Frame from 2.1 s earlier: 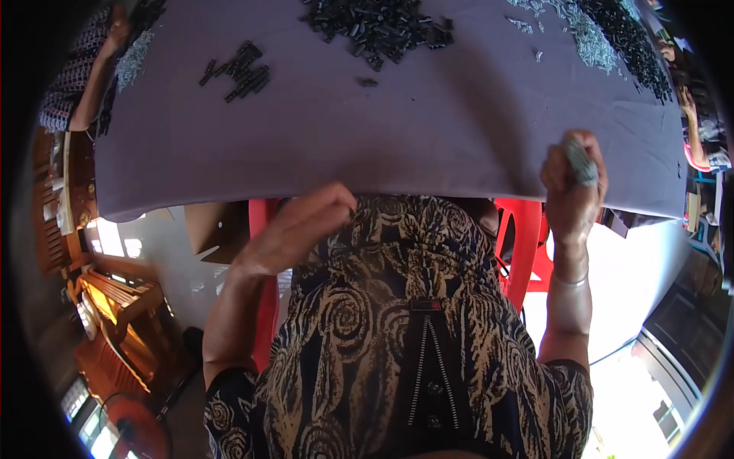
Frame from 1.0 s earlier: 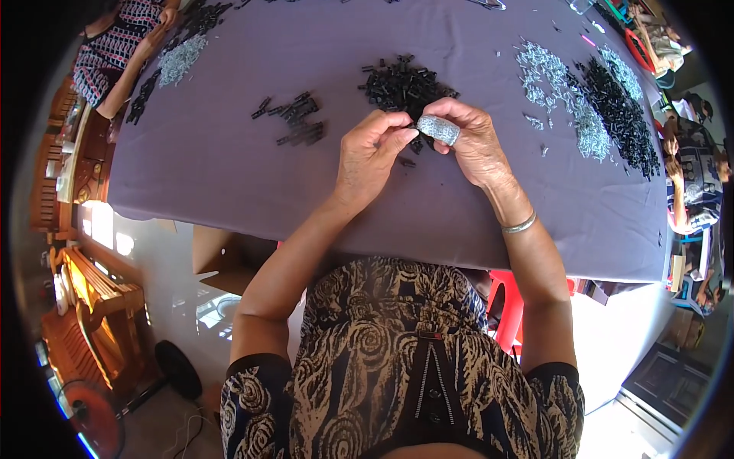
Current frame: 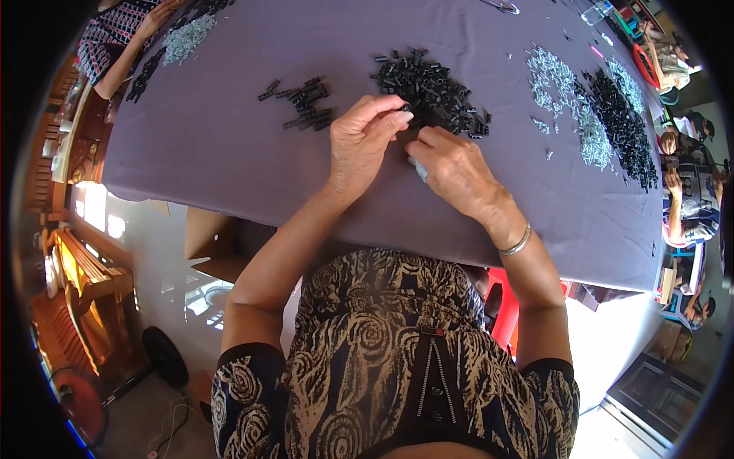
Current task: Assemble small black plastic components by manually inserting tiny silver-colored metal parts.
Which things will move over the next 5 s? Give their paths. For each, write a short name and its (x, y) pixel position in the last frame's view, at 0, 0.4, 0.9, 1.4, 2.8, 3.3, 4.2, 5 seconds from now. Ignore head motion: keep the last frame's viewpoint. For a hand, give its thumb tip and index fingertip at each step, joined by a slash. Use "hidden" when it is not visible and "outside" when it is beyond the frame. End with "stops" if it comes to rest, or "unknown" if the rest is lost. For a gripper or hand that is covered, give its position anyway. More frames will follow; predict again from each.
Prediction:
small black plastic component: (406, 108) (414, 119) (427, 132) (423, 133) (430, 137) (423, 129) (412, 115) hidden
small black plastic component: (423, 148) (430, 143) (439, 137) (430, 132) (441, 134) hidden hidden hidden
left hand: (404, 117)/(404, 103) (415, 127)/(414, 115) (428, 142)/(429, 127) (427, 144)/(426, 128) (434, 148)/(434, 131) (439, 175)/(446, 137) (410, 129)/(409, 116) (377, 133)/(380, 117)
right hand: (424, 161)/(423, 157) (434, 155)/(432, 151) (447, 123)/(438, 115) (443, 131)/(437, 121) (459, 118)/(426, 144) (435, 145)/(433, 169) (458, 113)/(457, 155) (515, 88)/(505, 111)

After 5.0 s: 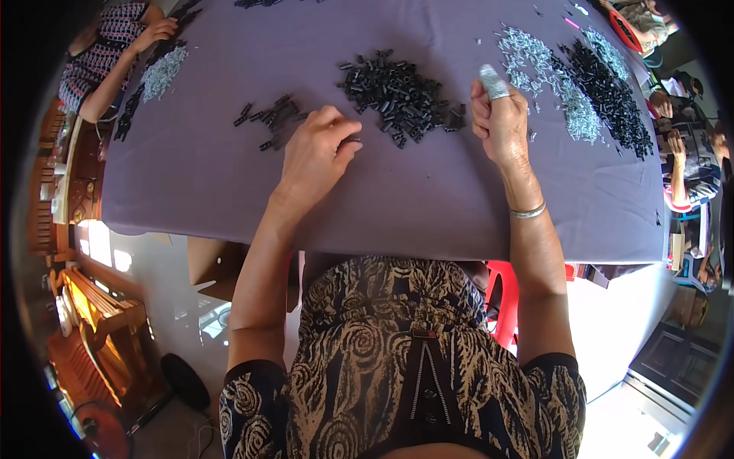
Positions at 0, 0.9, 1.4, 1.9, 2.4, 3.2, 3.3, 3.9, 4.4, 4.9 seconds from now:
small black plastic component: hidden hidden (397, 128) (388, 128) (394, 132) (369, 117) (387, 127) (405, 145) (368, 115) (371, 116)
left hand: (353, 141)/(353, 125) (380, 147)/(382, 132) (392, 145)/(393, 123) (389, 140)/(389, 120) (388, 138)/(393, 127) (367, 125)/(370, 112) (381, 133)/(385, 121) (401, 151)/(408, 137) (362, 121)/(366, 109) (364, 120)/(368, 110)
right hand: (486, 73)/(479, 98) (421, 122)/(416, 110) (403, 140)/(404, 121) (401, 142)/(397, 126) (406, 136)/(405, 116) (399, 133)/(405, 131) (404, 129)/(407, 127) (412, 131)/(409, 131) (432, 106)/(429, 107) (406, 147)/(405, 137)

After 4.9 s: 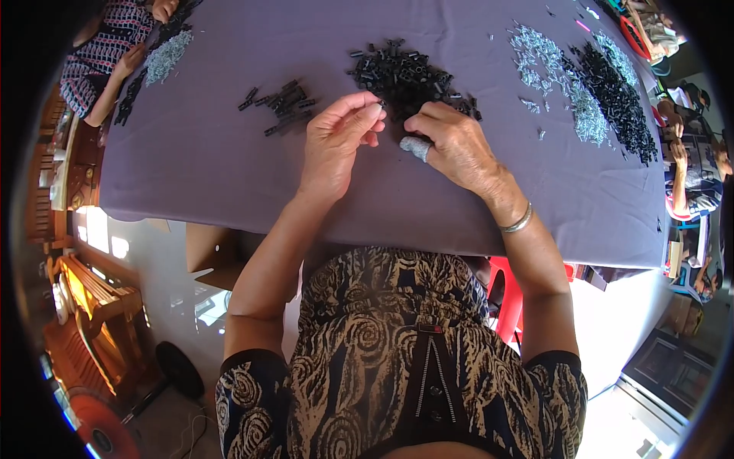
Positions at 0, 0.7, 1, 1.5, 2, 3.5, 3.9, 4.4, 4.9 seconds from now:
small black plastic component: (382, 104) (408, 124) (414, 128) (414, 131) (415, 138) hidden (393, 113) hidden hidden
left hand: (375, 108)/(378, 98) (398, 124)/(405, 117) (407, 131)/(414, 123) (412, 134)/(417, 128) (412, 138)/(420, 135) (429, 152)/(437, 132) (394, 126)/(397, 111) (310, 103)/(309, 85) (377, 122)/(382, 109)
right hand: (416, 137)/(415, 127) (433, 120)/(430, 118) (429, 128)/(428, 121) (427, 129)/(425, 125) (424, 136)/(425, 131) (425, 133)/(418, 160) (429, 104)/(435, 145) (445, 114)/(438, 104) (486, 86)/(477, 70)

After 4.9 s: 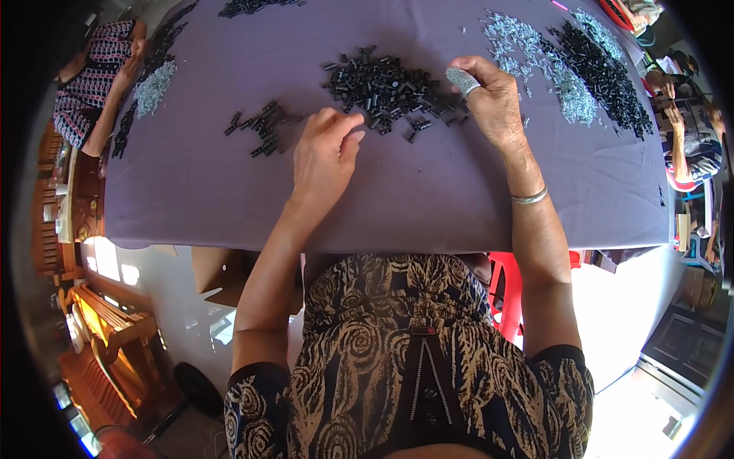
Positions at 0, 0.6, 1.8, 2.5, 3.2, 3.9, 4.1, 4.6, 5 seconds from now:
left hand: (357, 132)/(359, 118) (361, 130)/(365, 117) (400, 167)/(400, 153) (402, 170)/(402, 160) (399, 168)/(400, 156) (401, 173)/(402, 159) (400, 171)/(401, 157) (403, 168)/(405, 155) (409, 161)/(410, 148)
right hand: (462, 81)/(450, 66) (433, 84)/(433, 76) (523, 92)/(525, 85) (535, 93)/(534, 89) (536, 97)/(524, 88) (532, 116)/(523, 117) (528, 109)/(526, 112) (500, 120)/(496, 117) (424, 143)/(420, 141)

